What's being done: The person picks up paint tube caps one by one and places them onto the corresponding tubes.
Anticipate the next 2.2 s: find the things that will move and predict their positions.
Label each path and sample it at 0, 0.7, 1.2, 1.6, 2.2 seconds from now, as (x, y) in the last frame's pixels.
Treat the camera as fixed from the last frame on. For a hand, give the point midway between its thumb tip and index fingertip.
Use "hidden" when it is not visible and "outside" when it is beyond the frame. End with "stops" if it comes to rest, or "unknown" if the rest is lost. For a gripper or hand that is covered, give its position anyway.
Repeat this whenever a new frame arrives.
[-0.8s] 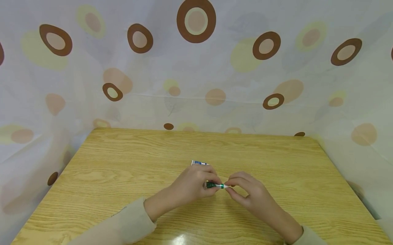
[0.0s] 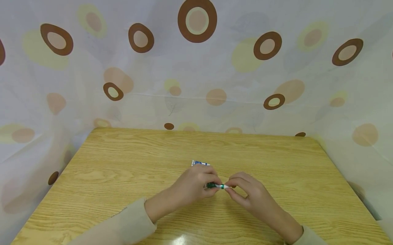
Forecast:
green paint tube with white cap: (217, 186) (216, 187) (216, 187) (213, 189) (207, 189)
left hand: (224, 185) (223, 186) (222, 187) (219, 188) (213, 188)

